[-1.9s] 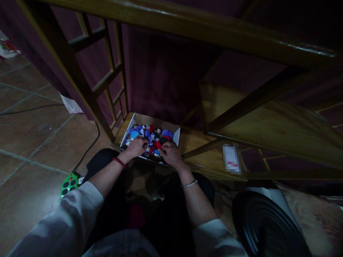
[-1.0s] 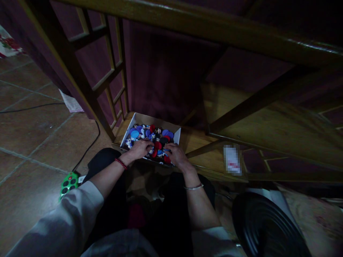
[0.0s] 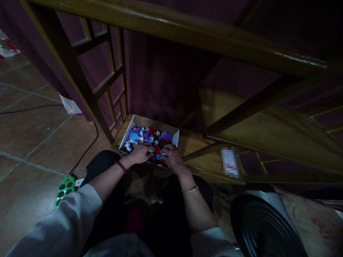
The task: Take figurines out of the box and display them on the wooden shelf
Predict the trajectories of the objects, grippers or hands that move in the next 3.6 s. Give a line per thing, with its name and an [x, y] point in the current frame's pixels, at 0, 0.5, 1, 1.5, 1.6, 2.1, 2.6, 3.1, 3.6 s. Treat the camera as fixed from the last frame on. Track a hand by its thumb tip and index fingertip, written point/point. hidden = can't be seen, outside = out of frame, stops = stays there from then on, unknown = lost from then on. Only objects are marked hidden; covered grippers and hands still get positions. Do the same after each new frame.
left hand: [152, 154]/[157, 152] [152, 153]/[156, 153] [153, 154]/[157, 152] [151, 153]/[159, 148] [150, 154]/[158, 150] [140, 143]/[146, 140] [138, 140]/[141, 137] [137, 141]/[141, 135] [136, 142]/[142, 138]
right hand: [162, 157]/[159, 154] [163, 156]/[161, 155] [164, 155]/[161, 154] [156, 153]/[155, 147] [155, 154]/[154, 146] [154, 152]/[152, 150] [152, 152]/[150, 145] stops

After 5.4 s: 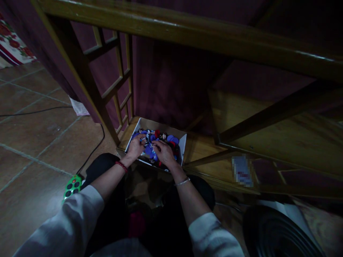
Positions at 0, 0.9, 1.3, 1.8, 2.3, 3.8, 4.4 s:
small white-haired figurine: hidden [149, 140] [151, 139] [149, 140] [154, 140] [160, 142] [161, 142]
right hand: [154, 146]/[151, 142] [155, 141]/[153, 138] [157, 142]/[153, 140] [155, 142]/[149, 135] [159, 141]/[155, 137] [162, 144]/[160, 140] [162, 144]/[160, 141]

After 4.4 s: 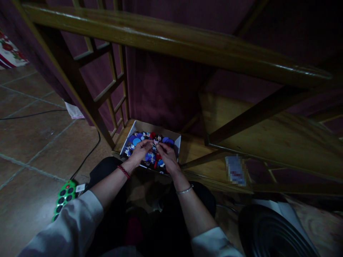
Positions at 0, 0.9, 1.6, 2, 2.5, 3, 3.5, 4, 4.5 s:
left hand: [155, 143]/[155, 143] [155, 145]/[154, 145] [154, 145]/[154, 146] [154, 145]/[153, 145] [154, 145]/[153, 145] [147, 145]/[147, 142] [145, 144]/[146, 140] [146, 145]/[147, 142] [146, 144]/[148, 142]

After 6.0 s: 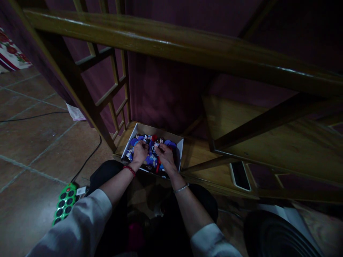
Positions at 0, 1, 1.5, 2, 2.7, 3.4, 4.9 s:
black round figurine base: hidden [149, 145] [151, 147] [153, 146] [154, 146] [156, 147] [157, 150]
left hand: [148, 146]/[147, 144] [148, 145]/[146, 143] [151, 146]/[151, 143] [153, 148]/[152, 143] [155, 148]/[153, 144] [156, 149]/[156, 143] [156, 148]/[154, 148]
right hand: [155, 147]/[155, 145] [157, 146]/[157, 143] [158, 146]/[159, 142] [160, 145]/[160, 143] stops

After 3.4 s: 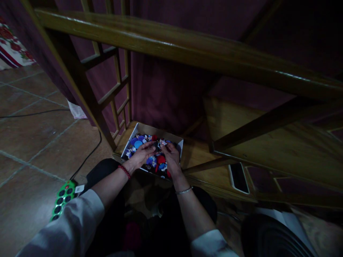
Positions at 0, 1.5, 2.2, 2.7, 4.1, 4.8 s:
small white-haired figurine: [162, 144] [162, 145] [161, 147] [161, 149] [160, 152] [164, 161]
black round figurine base: [156, 146] [157, 150] [156, 151] [155, 153] [155, 156] [157, 167]
left hand: [156, 148]/[156, 143] [156, 148]/[154, 148] [155, 149]/[153, 151] [155, 150]/[154, 152] [154, 154]/[154, 155] [157, 163]/[155, 166]
right hand: [162, 145]/[162, 142] [160, 147]/[162, 142] [160, 149]/[161, 144] [159, 151]/[160, 145] [160, 155]/[160, 148] [163, 165]/[162, 156]

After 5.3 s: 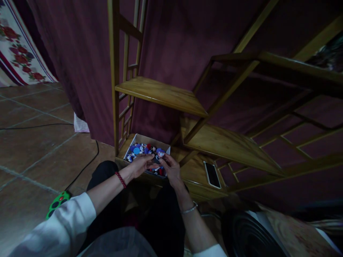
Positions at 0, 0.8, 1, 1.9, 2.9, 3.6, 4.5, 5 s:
small white-haired figurine: [160, 156] [165, 155] [167, 155] [183, 158] [206, 160] [216, 154] [218, 142] [216, 136]
black round figurine base: [155, 160] [161, 160] [164, 159] [180, 163] [203, 164] [210, 157] [213, 145] [211, 139]
left hand: [155, 156]/[156, 158] [160, 156]/[161, 157] [162, 156]/[164, 157] [182, 167]/[182, 158] [204, 169]/[204, 159] [211, 162]/[214, 152] [212, 148]/[216, 143] [213, 142]/[215, 138]
right hand: [160, 160]/[160, 153] [166, 159]/[165, 154] [168, 159]/[167, 154] [185, 163]/[183, 157] [210, 165]/[206, 159] [220, 158]/[216, 152] [221, 146]/[218, 142] [219, 138]/[216, 136]

